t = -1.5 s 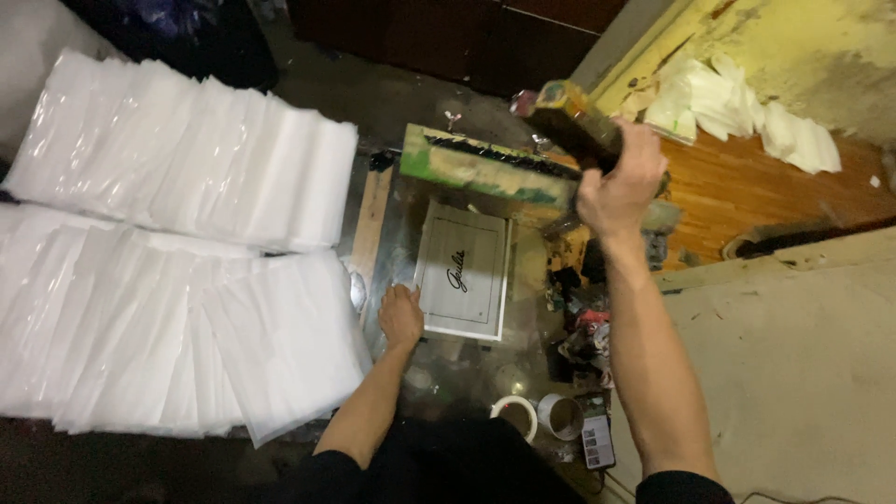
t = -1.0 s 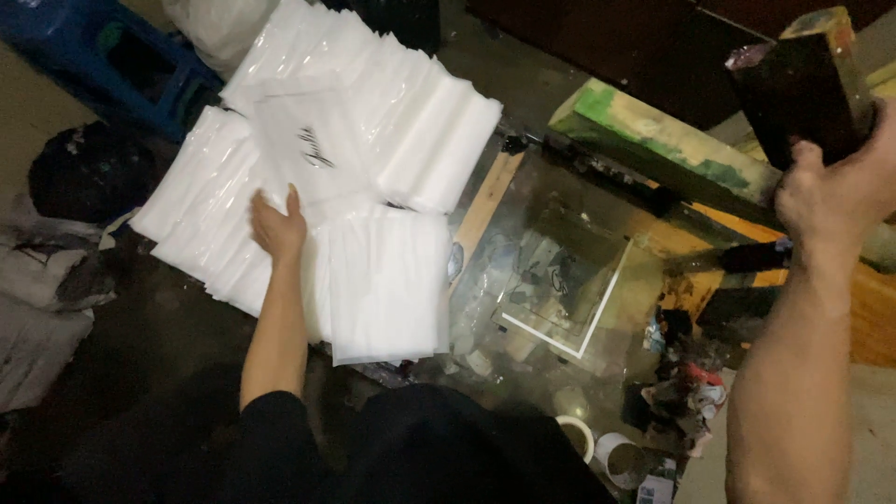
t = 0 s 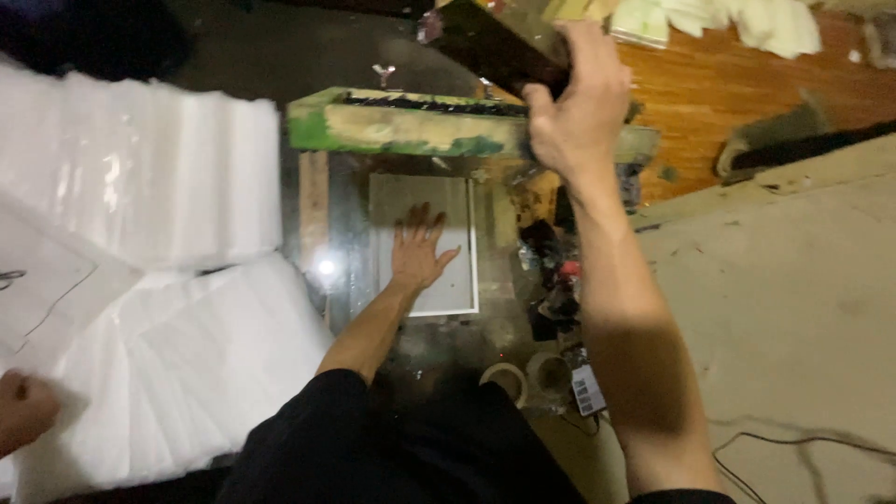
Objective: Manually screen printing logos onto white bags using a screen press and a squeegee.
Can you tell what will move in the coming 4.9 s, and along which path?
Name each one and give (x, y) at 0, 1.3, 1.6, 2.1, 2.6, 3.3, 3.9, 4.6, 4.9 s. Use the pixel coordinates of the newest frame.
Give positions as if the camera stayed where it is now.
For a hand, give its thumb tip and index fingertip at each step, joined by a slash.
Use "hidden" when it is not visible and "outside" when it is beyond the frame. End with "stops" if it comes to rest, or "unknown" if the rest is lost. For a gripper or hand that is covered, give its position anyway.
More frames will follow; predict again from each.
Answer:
wooden squeegee: (515, 56) (428, 171) (436, 293) (417, 208) (443, 292) (507, 32) (512, 24) (497, 38) (488, 39)
hinged wooden printing screen: (469, 126) (420, 234) (420, 230) (409, 218) (423, 226) (459, 139) (462, 116) (462, 128) (463, 127)
white plastic bag: (423, 245) hidden hidden hidden hidden (304, 252) (52, 278) (52, 278) hidden
white plastic bag: (238, 357) (238, 357) (238, 357) (238, 357) (238, 357) (238, 357) (268, 357) (422, 244) (424, 240)
left hand: (459, 247)/(442, 219) (388, 339)/(377, 324) (387, 340)/(373, 336) (387, 340)/(377, 337) (396, 352)/(387, 349) (264, 294)/(269, 307) (304, 354)/(283, 325) (458, 263)/(454, 230) (455, 260)/(452, 229)
right hand: (532, 93)/(551, 34) (441, 197)/(430, 159) (444, 310)/(437, 280) (424, 218)/(413, 198) (447, 305)/(438, 280) (541, 86)/(541, 34) (541, 63)/outside (523, 86)/(534, 21) (519, 88)/(529, 22)

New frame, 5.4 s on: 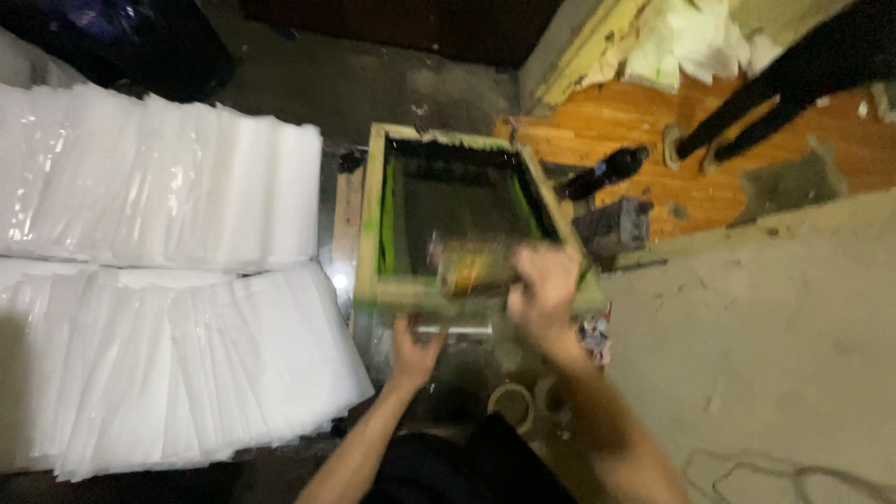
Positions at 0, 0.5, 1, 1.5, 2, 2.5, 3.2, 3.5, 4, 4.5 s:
wooden squeegee: (497, 269) (452, 168) (453, 310) (451, 221) (464, 311) (549, 116) (545, 66) (539, 101) (544, 83) (547, 93)
hinged wooden printing screen: (469, 221) (447, 247) (441, 254) (442, 240) (451, 244) (505, 174) (490, 149) (492, 170) (506, 153) (507, 163)
white plastic bag: (455, 322) hidden hidden hidden hidden (444, 265) (91, 271) stops
white plastic bag: hidden hidden hidden hidden hidden hidden (279, 362) (311, 344) (446, 259) (451, 262)
left hand: (442, 332)/(423, 311) (409, 346)/(401, 337) (410, 351)/(400, 350) (403, 343)/(405, 351) (406, 359)/(406, 368) (398, 293)/(394, 299) (173, 346)/(131, 348) (326, 368)/(325, 339) (459, 276)/(451, 247) (466, 273)/(456, 244)
right hand: (517, 278)/(515, 261) (452, 185)/(452, 156) (458, 327)/(454, 297) (456, 228)/(447, 209) (478, 325)/(467, 299) (567, 158)/(577, 105) (565, 102)/(588, 55) (560, 134)/(578, 88) (562, 127)/(578, 78) (566, 139)/(580, 87)

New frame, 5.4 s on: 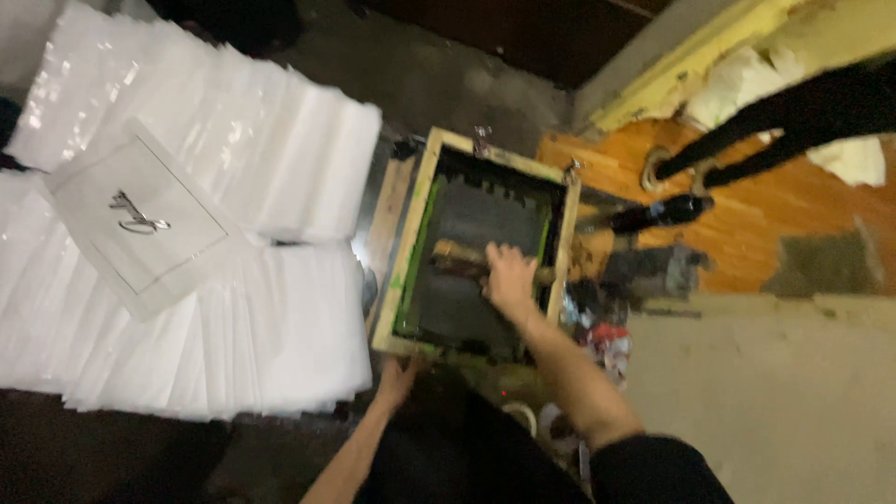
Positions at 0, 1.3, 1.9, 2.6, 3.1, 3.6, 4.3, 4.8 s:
wooden squeegee: (487, 265) (515, 310) (678, 82) (650, 113) (637, 113) (639, 111) (503, 200) (473, 311)
hinged wooden printing screen: (479, 252) (504, 247) (596, 161) (567, 179) (584, 177) (589, 173) (476, 256) (478, 251)
white plastic bag: hidden hidden (404, 246) (130, 214) stops
white plastic bag: hidden hidden (307, 324) (305, 332) (474, 268) (480, 265) hidden hidden
left hand: (417, 342)/(417, 358) (436, 354)/(423, 339) (357, 279)/(356, 291) (324, 352)/(317, 320) (494, 290)/(486, 258) (496, 287)/(491, 255) (429, 355)/(423, 351) (431, 354)/(420, 344)
right hand: (488, 280)/(490, 254) (536, 331)/(528, 298) (679, 129)/(710, 93) (653, 153)/(683, 131) (647, 165)/(681, 114) (645, 158)/(684, 110) (506, 216)/(507, 193) (476, 336)/(477, 298)

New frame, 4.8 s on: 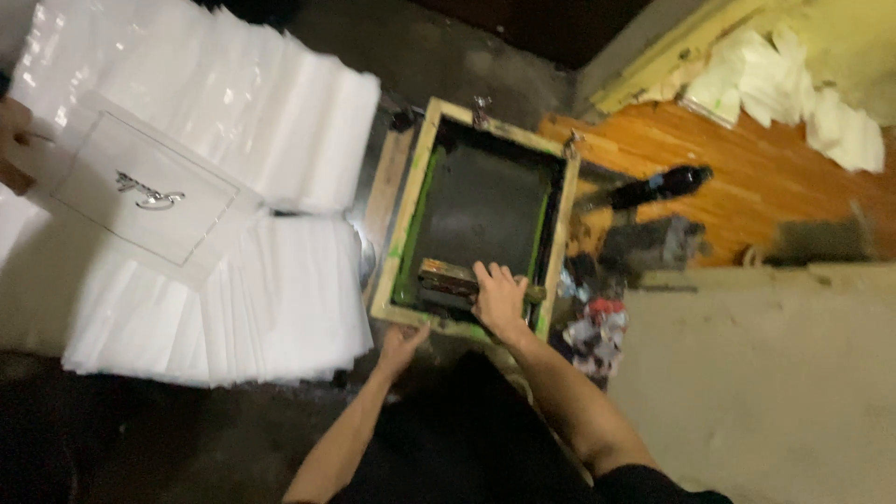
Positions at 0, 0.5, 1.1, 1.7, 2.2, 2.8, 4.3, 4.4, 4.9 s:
wooden squeegee: (473, 283) (477, 236) (528, 261) (684, 37) (668, 38) (662, 67) (574, 209) (526, 276) (492, 175)
hinged wooden printing screen: (479, 224) (478, 213) (508, 204) (596, 104) (577, 106) (586, 138) (524, 184) (502, 210) (481, 223)
white plastic bag: hidden hidden hidden (411, 209) (130, 133) (120, 126) stops
white plastic bag: hidden hidden hidden hidden (301, 296) (383, 288) (474, 283) hidden hidden
left hand: (430, 325)/(420, 317) (424, 327)/(414, 312) (444, 314)/(441, 305) (360, 228)/(358, 243) (105, 204)/(83, 214) (401, 314)/(406, 286) (464, 286)/(449, 264) (449, 305)/(431, 284) (425, 318)/(411, 301)
right hand: (476, 308)/(478, 270) (485, 249)/(480, 226) (544, 288)/(539, 255) (692, 81)/(722, 37) (689, 102)/(685, 77) (665, 112)/(698, 69) (595, 240)/(605, 212) (544, 285)/(546, 263) (493, 198)/(498, 166)

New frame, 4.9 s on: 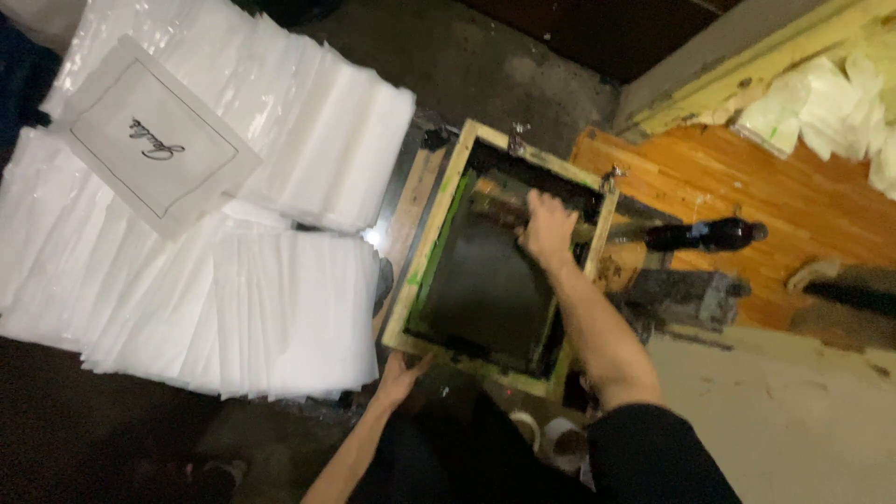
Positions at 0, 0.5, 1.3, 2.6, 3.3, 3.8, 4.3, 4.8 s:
wooden squeegee: (521, 210) (488, 333) (513, 334) (745, 110) (728, 123) (714, 128) (714, 131) (529, 224)
hinged wooden printing screen: (504, 259) (507, 254) (511, 260) (619, 186) (631, 185) (633, 193) (633, 201) (500, 256)
white plastic bag: hidden hidden hidden (275, 203) (198, 157) (198, 157) hidden hidden
white plastic bag: hidden hidden hidden (319, 321) (363, 335) (492, 267) (497, 272) hidden
left hand: (437, 353)/(425, 331) (428, 354)/(428, 354) (437, 362)/(433, 351) (220, 215)/(214, 227) (378, 355)/(387, 326) (510, 295)/(513, 262) (519, 298)/(522, 260) (433, 353)/(417, 331)
right hand: (520, 233)/(528, 201) (487, 353)/(493, 322) (521, 351)/(523, 323) (740, 158)/(794, 125) (726, 167)/(777, 134) (717, 177)/(766, 129) (714, 188)/(765, 135) (531, 242)/(533, 224)

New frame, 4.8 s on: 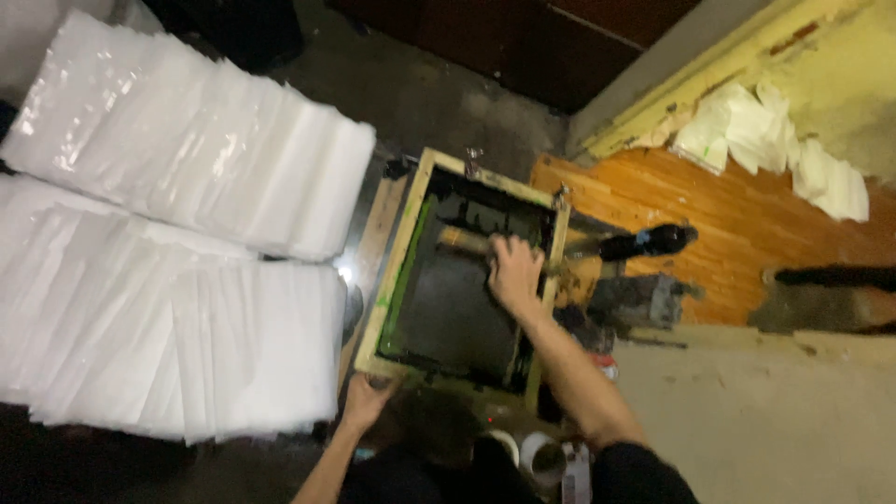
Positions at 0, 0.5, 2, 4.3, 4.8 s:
wooden squeegee: (490, 248) (462, 330) (605, 234) hidden hidden
hinged wooden printing screen: (466, 280) (463, 282) (519, 238) hidden (574, 216)
white plastic bag: hidden hidden (465, 298) (186, 315) (186, 315)
white plastic bag: hidden hidden hidden (267, 355) (279, 335)
left hand: (408, 379)/(392, 359) (407, 383)/(383, 358) (411, 307)/(403, 301) (105, 309)/(113, 311) (318, 372)/(311, 335)
right hand: (493, 265)/(494, 248) (471, 339)/(471, 311) (610, 260)/(621, 231) unknown

